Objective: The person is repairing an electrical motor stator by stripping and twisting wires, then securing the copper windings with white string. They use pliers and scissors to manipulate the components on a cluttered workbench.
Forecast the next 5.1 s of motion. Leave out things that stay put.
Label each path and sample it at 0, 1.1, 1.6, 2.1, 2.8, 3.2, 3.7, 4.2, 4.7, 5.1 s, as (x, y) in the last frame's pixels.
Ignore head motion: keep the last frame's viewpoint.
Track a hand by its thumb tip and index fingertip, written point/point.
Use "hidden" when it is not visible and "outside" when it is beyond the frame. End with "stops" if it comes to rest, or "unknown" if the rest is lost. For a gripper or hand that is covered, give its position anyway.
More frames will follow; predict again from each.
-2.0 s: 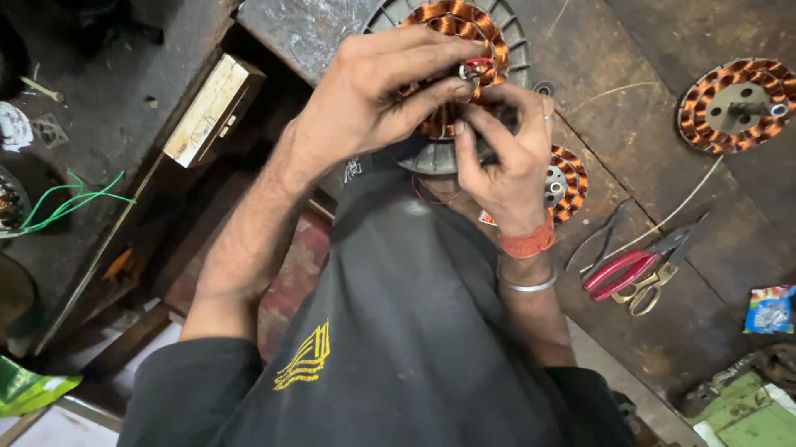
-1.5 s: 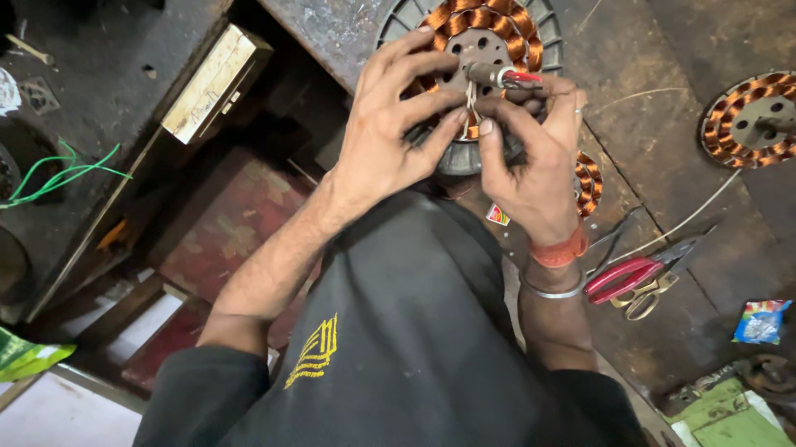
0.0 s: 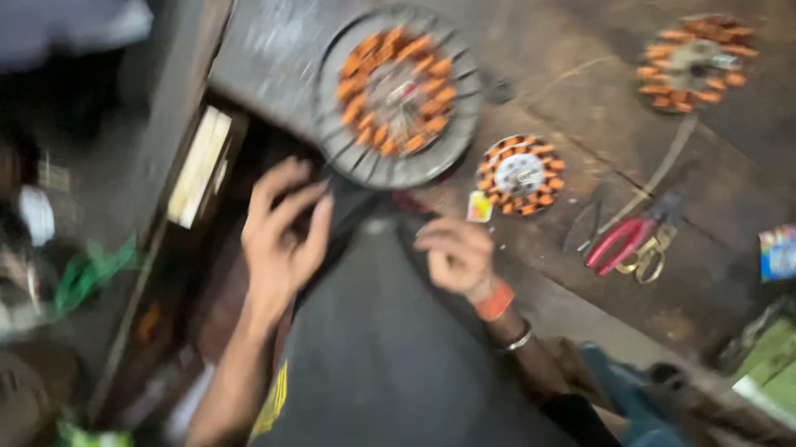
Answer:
small copper-wound stator: (520, 175) (520, 175) (520, 175) (520, 175) (520, 175) (532, 140) outside (516, 34) stops
ball of white string: hidden hidden hidden hidden (462, 328) (420, 277) (423, 196) (476, 202) (484, 233) (486, 232)

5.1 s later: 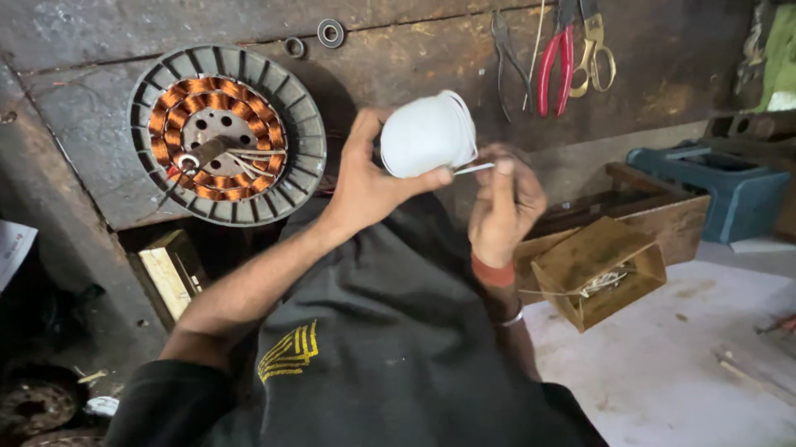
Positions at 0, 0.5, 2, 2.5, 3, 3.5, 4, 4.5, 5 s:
copper-wound stator with red lead wires: (216, 138) (216, 138) (216, 138) (216, 138) (273, 143) (310, 139) (300, 138) (306, 142) (331, 139)
ball of white string: (428, 137) (402, 98) (416, 43) stops
left hand: (440, 172)/(405, 118) (402, 95)/(415, 93) (420, 251)/(416, 223) (398, 246)/(394, 238) (283, 156)/(257, 131) (231, 156)/(273, 143) (236, 155)/(275, 161) (242, 155)/(281, 158) (294, 152)/(281, 107)
right hand: (503, 167)/(499, 159) (716, 220)/(716, 210) (427, 231)/(425, 212) (433, 229)/(433, 215) (480, 159)/(474, 150) (395, 128)/(386, 120) (356, 132)/(354, 121) (346, 144)/(346, 132) (338, 138)/(333, 119)

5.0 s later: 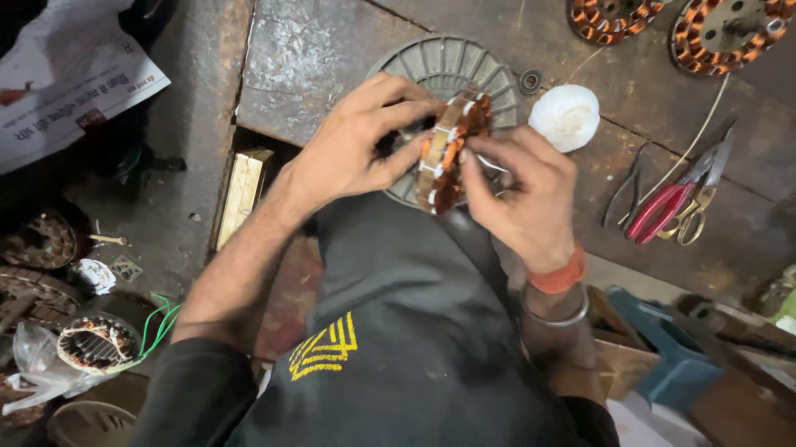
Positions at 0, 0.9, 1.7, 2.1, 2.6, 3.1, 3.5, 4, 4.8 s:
copper-wound stator with red lead wires: (453, 151) (446, 146) (435, 114) (421, 135) (419, 136) (426, 120) (472, 121) (460, 125) (449, 126)
left hand: (425, 146)/(439, 107) (348, 131)/(349, 133) (385, 169)/(398, 137) (385, 155)/(383, 127) (401, 167)/(407, 154) (415, 158)/(427, 146) (434, 162)/(444, 149) (428, 150)/(438, 142) (394, 155)/(400, 133)
right hand: (466, 154)/(472, 139) (510, 184)/(537, 158) (430, 174)/(440, 161) (423, 199)/(459, 101) (422, 207)/(453, 98) (436, 211)/(475, 87) (491, 195)/(538, 89) (475, 205)/(541, 86) (465, 160)/(478, 136)

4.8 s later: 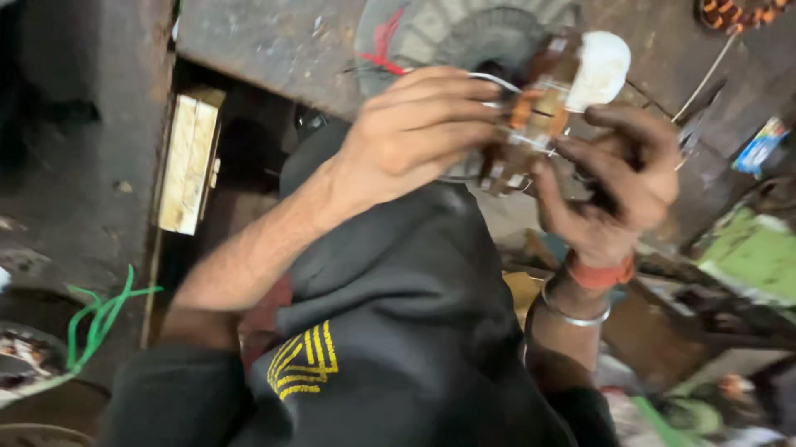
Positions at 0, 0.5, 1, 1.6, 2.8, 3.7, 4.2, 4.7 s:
copper-wound stator with red lead wires: (532, 114) (530, 105) (530, 99) (528, 100) (552, 137) stops
left hand: (462, 151)/(483, 129) (473, 138)/(480, 122) (453, 116)/(448, 103) (460, 113)/(449, 102) (474, 158)/(503, 117) (545, 270)/(582, 248) (506, 83)/(516, 55) (526, 109)/(555, 75)
right hand: (540, 160)/(570, 138) (541, 150)/(571, 133) (557, 145)/(571, 135) (547, 146)/(571, 131) (587, 165)/(600, 157) (527, 233)/(536, 201) (590, 134)/(598, 129) (586, 146)/(601, 134)

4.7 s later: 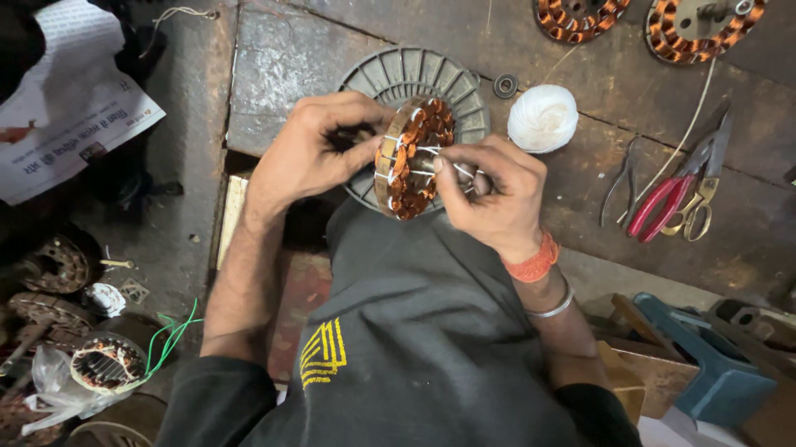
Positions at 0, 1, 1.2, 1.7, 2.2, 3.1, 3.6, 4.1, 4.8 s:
copper-wound stator with red lead wires: (413, 158) (397, 171) (389, 171) (375, 165) (408, 136) (420, 121) (426, 114) (391, 125) (370, 120)
left hand: (383, 146)/(393, 122) (304, 172)/(316, 180) (298, 157)/(319, 172) (334, 167)/(324, 133) (388, 170)/(396, 156) (397, 158)/(392, 152) (401, 171)/(391, 147) (357, 173)/(365, 138) (346, 135)/(325, 126)
right hand: (443, 163)/(449, 152) (469, 190)/(488, 154) (370, 249)/(387, 162) (383, 196)/(392, 121) (417, 192)/(444, 95) (431, 189)/(474, 83) (433, 176)/(488, 73) (376, 175)/(390, 91) (380, 148)/(382, 128)

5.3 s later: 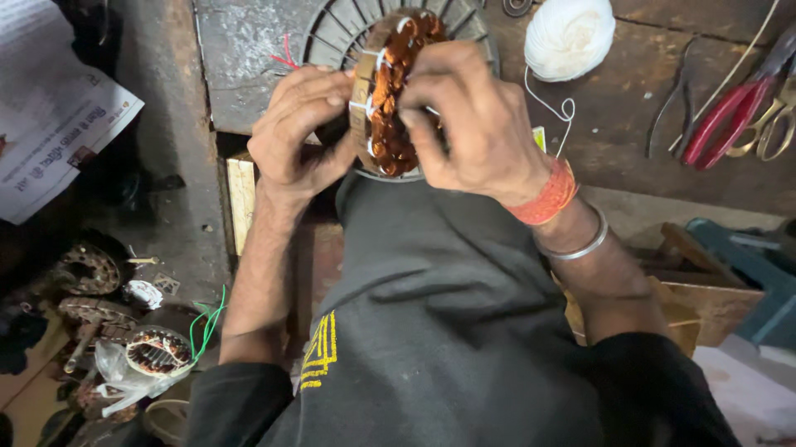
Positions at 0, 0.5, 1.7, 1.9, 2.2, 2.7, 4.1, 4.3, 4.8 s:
copper-wound stator with red lead wires: (400, 92) (396, 81) (339, 80) (332, 81) (333, 83) (329, 78) (346, 50) (343, 48) (321, 70)
left hand: (369, 113)/(333, 98) (408, 146)/(413, 117) (353, 122)/(348, 109) (362, 122)/(349, 117) (361, 129)/(350, 123) (338, 117)/(328, 78) (349, 105)/(345, 96) (356, 113)/(349, 99) (351, 132)/(349, 120)
right hand: (411, 106)/(419, 94) (442, 139)/(447, 125) (454, 97)/(433, 118) (445, 89)/(426, 99) (432, 60)/(413, 70) (424, 148)/(416, 143) (377, 68)/(373, 65) (378, 76)/(375, 74) (372, 82)/(357, 61)

